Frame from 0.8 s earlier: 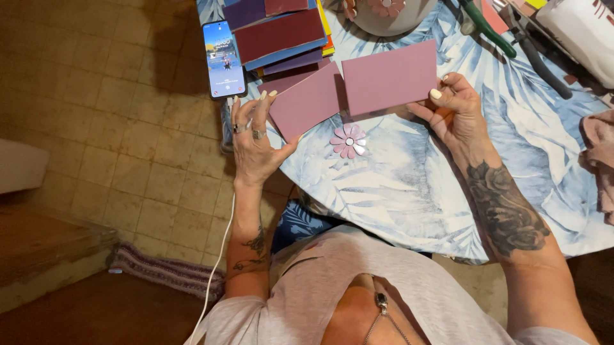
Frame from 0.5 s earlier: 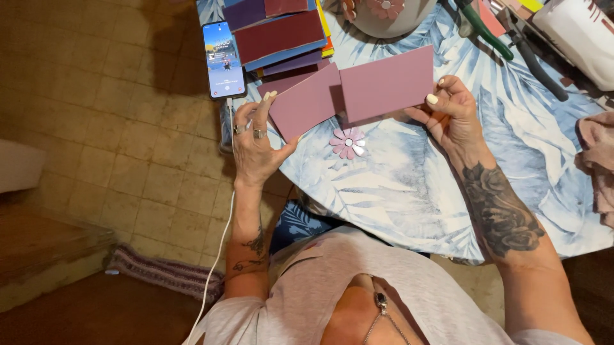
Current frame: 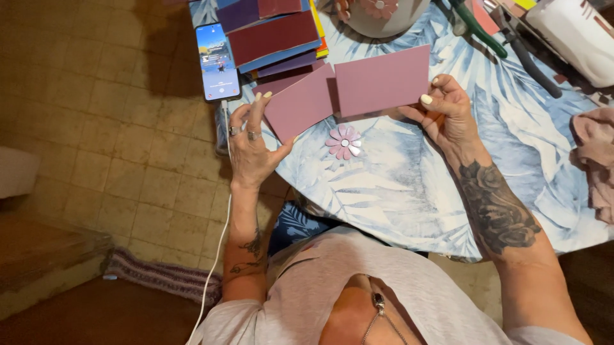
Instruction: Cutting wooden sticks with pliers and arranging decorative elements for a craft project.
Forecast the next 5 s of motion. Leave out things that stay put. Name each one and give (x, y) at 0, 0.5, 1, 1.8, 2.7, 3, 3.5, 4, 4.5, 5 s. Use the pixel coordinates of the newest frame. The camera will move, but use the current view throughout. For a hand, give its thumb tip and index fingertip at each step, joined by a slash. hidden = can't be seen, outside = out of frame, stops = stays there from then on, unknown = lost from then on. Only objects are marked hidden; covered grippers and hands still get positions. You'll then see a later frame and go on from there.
pink rectangular tile: (382, 81) (380, 85) (418, 163) (407, 179) stops
pink rectangular tile: (300, 103) (301, 103) (305, 102) (327, 87) outside outside outside stops
green-handled cutting pliers: (468, 17) (468, 17) (468, 17) (468, 17) (468, 17) (468, 17) (468, 17) (468, 17) outside (503, 6)
left hand: (291, 133)/(262, 96) (290, 131)/(253, 94) (291, 133)/(257, 93) (316, 130)/(270, 82) (351, 156)/(349, 137) (340, 152)/(341, 138) (404, 230)/(427, 177) (406, 223)/(433, 162) stops
right hand: (426, 99)/(437, 83) (426, 98)/(436, 84) (438, 120)/(433, 105) (446, 131)/(445, 122) outside outside outside (576, 57)/(563, 62) (475, 34)/(490, 24) (509, 41)/(519, 34)

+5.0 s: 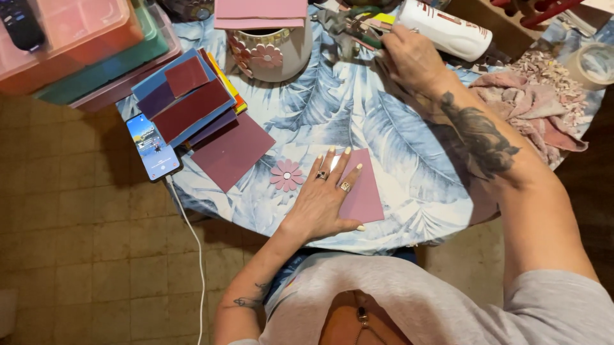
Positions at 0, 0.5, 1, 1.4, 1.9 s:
green-handled cutting pliers: (360, 28) (378, 50) (433, 83) stops
left hand: (362, 228)/(359, 166) (363, 226)/(360, 166) (344, 230)/(350, 178) (347, 227)/(350, 178) (361, 220)/(354, 170)
right hand: (379, 50)/(385, 42) (413, 75)/(420, 67) (442, 119)/(454, 118) (348, 56)/(357, 35) (351, 47)/(363, 36)

